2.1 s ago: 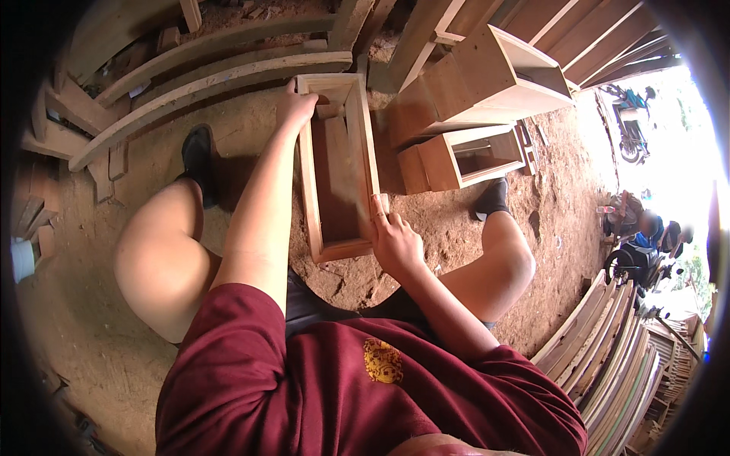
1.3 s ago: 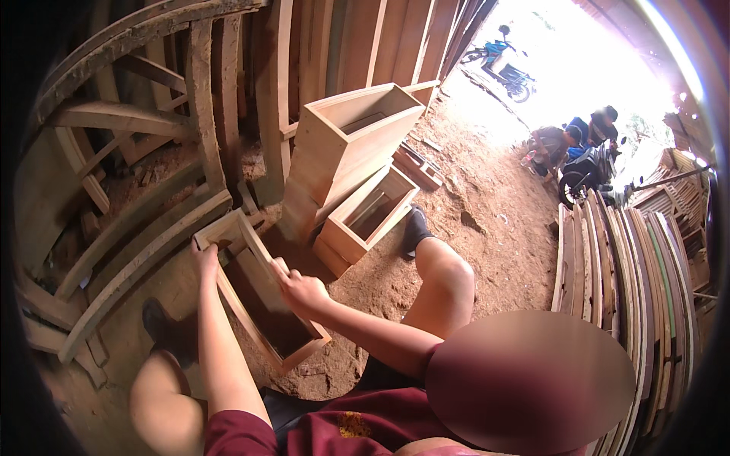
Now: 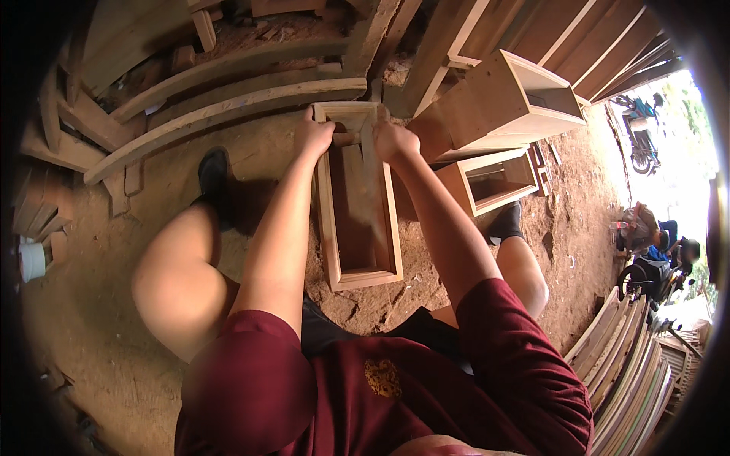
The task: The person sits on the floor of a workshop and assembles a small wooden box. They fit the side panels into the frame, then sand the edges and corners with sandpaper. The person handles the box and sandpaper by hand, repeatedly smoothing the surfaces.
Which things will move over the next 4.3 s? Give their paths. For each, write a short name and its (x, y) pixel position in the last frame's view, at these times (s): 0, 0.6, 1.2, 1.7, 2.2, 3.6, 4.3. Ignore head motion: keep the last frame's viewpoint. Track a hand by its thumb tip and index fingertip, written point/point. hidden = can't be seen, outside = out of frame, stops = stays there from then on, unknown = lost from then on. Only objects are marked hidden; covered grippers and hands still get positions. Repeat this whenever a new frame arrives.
shallow rectangular wooden box frame: (357, 194) (354, 192) (348, 191) (336, 190) (341, 192) (356, 194) (360, 193)
folded piece of sandpaper: (382, 115) (383, 138) (389, 201) (388, 233) (378, 177) (399, 237) (383, 105)
right hand: (376, 129)/(382, 108) (378, 157)/(384, 130) (384, 224)/(389, 195) (379, 255)/(388, 221) (379, 198)/(386, 170) (392, 257)/(399, 227) (377, 116)/(381, 95)

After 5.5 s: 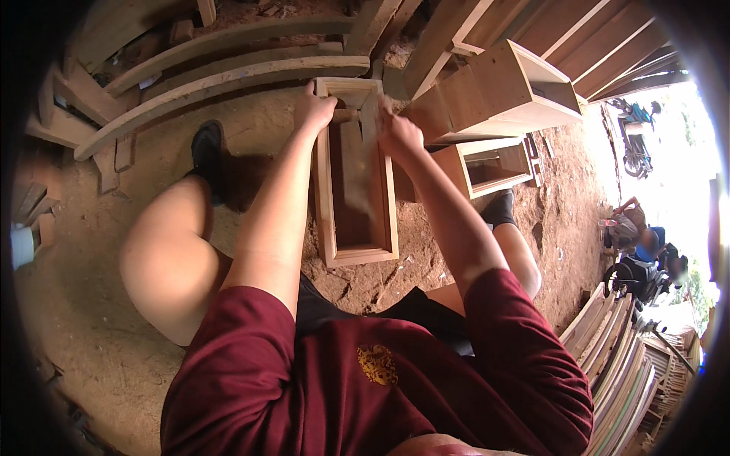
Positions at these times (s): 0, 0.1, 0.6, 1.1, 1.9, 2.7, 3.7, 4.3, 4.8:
shallow rectangular wooden box frame: (355, 171) (355, 170) (353, 171) (351, 171) (341, 171) (337, 171) (344, 169) (349, 169) (354, 172)
folded piece of sandpaper: (384, 106) (381, 88) (391, 157) (396, 201) (412, 230) (392, 236) (398, 218) (385, 154) (381, 94)
right hand: (381, 125)/(381, 107) (381, 102)/(383, 86) (385, 178)/(392, 151) (390, 221)/(394, 196) (407, 216)/(408, 210) (388, 232)/(392, 225) (389, 219)/(392, 215) (379, 155)/(389, 143) (382, 79)/(381, 80)

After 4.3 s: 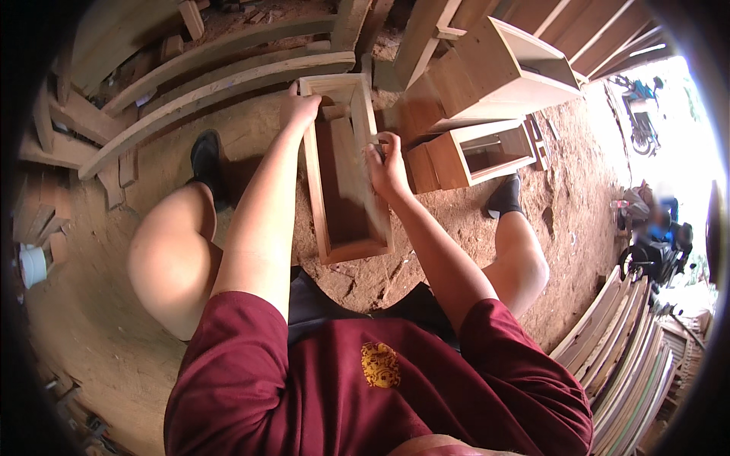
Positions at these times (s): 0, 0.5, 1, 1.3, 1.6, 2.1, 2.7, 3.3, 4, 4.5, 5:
folded piece of sandpaper: (378, 148) (369, 89) (384, 167) (399, 240) (404, 235) (403, 227) (408, 252) (401, 228) (397, 224) (397, 239) (401, 251)
right hand: (371, 149)/(381, 136) (368, 74)/(369, 75) (377, 163)/(382, 151) (393, 223)/(401, 223) (396, 221)/(404, 222) (392, 226)/(401, 223) (396, 244)/(405, 240) (389, 229)/(400, 225) (387, 226)/(397, 221) (388, 237)/(397, 232) (389, 245)/(399, 240)

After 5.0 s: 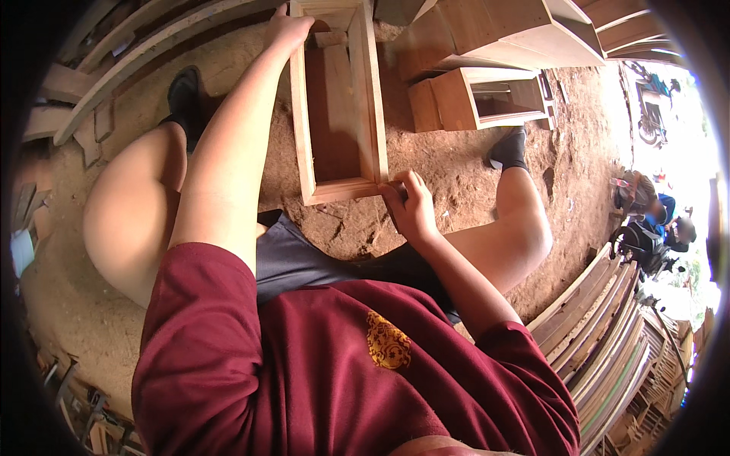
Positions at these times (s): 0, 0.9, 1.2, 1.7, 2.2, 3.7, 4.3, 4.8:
folded piece of sandpaper: (397, 192) (390, 148) (388, 121) (374, 30) (360, 18) (376, 140) (375, 142) (367, 141)
left hand: (307, 18)/(298, 2) (313, 20)/(297, 7) (310, 22)/(299, 10) (313, 25)/(300, 11) (308, 23)/(286, 11) stops
right hand: (384, 184)/(394, 180) (385, 146)/(393, 134) (384, 116)/(394, 104) (373, 19)/(379, 24) (364, 3)/(372, 11) (362, 133)/(398, 102) (356, 139)/(404, 96) (348, 151)/(395, 105)

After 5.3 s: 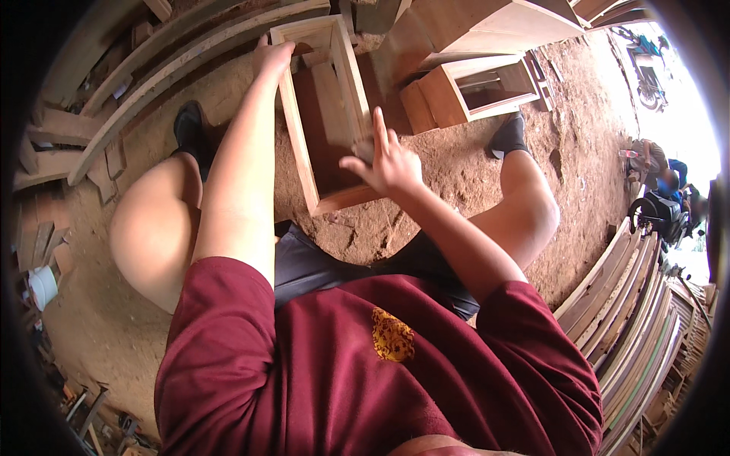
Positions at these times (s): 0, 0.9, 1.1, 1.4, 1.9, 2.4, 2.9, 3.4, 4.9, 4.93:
shallow rectangular wooden box frame: (325, 115) (316, 114) (309, 120) (321, 127) (318, 130) (322, 126) (318, 131) (320, 134) stops
folded piece of sandpaper: (364, 149) (411, 146) (432, 126) (432, 115) (429, 116) (430, 105) (467, 125) (427, 120) (416, 87) (416, 87)
left hand: (294, 43)/(271, 35) (266, 62)/(246, 53) (250, 83)/(230, 78) (233, 127)/(207, 142) (368, 109)/(352, 69) (368, 111)/(328, 96) (390, 108)/(365, 96) stops
right hand: (344, 164)/(384, 111) (392, 149)/(399, 149) (421, 110)/(416, 120) (424, 100)/(417, 110) (427, 106)/(422, 106) (430, 96)/(424, 90) (474, 109)/(467, 106) (419, 114)/(429, 107) (417, 83)/(423, 76) (417, 80)/(423, 73)

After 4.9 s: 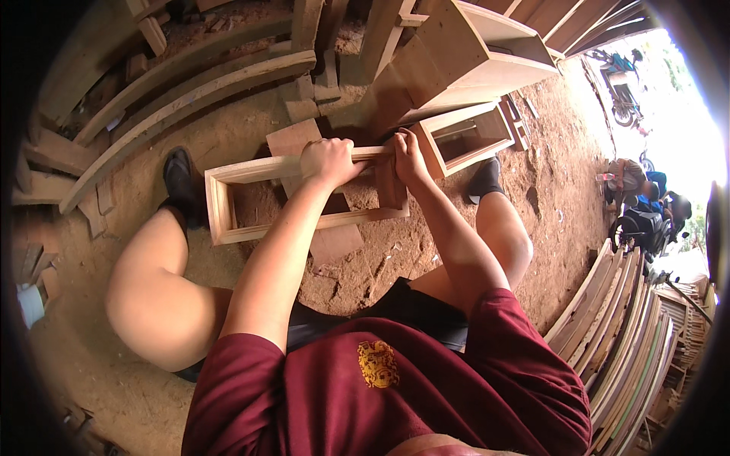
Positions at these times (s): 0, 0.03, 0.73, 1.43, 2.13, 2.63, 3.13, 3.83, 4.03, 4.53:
folded piece of sandpaper: (395, 144) (394, 144) (401, 155) (407, 165) (400, 158) (405, 163) (386, 152) (390, 144) stops
left hand: (367, 164)/(343, 156) (368, 165)/(343, 156) (367, 165)/(344, 157) (368, 166)/(342, 157) (368, 165)/(344, 155) (368, 165)/(343, 154) (358, 162)/(335, 153) (364, 161)/(337, 152) (359, 160)/(330, 153) (356, 159)/(329, 151)
right hand: (396, 140)/(401, 131) (395, 137)/(401, 128) (396, 155)/(400, 146) (396, 159)/(404, 159) (400, 152)/(405, 140) (403, 159)/(408, 150) (388, 159)/(392, 145) (391, 140)/(396, 132) (387, 140)/(394, 132) (384, 144)/(392, 133)

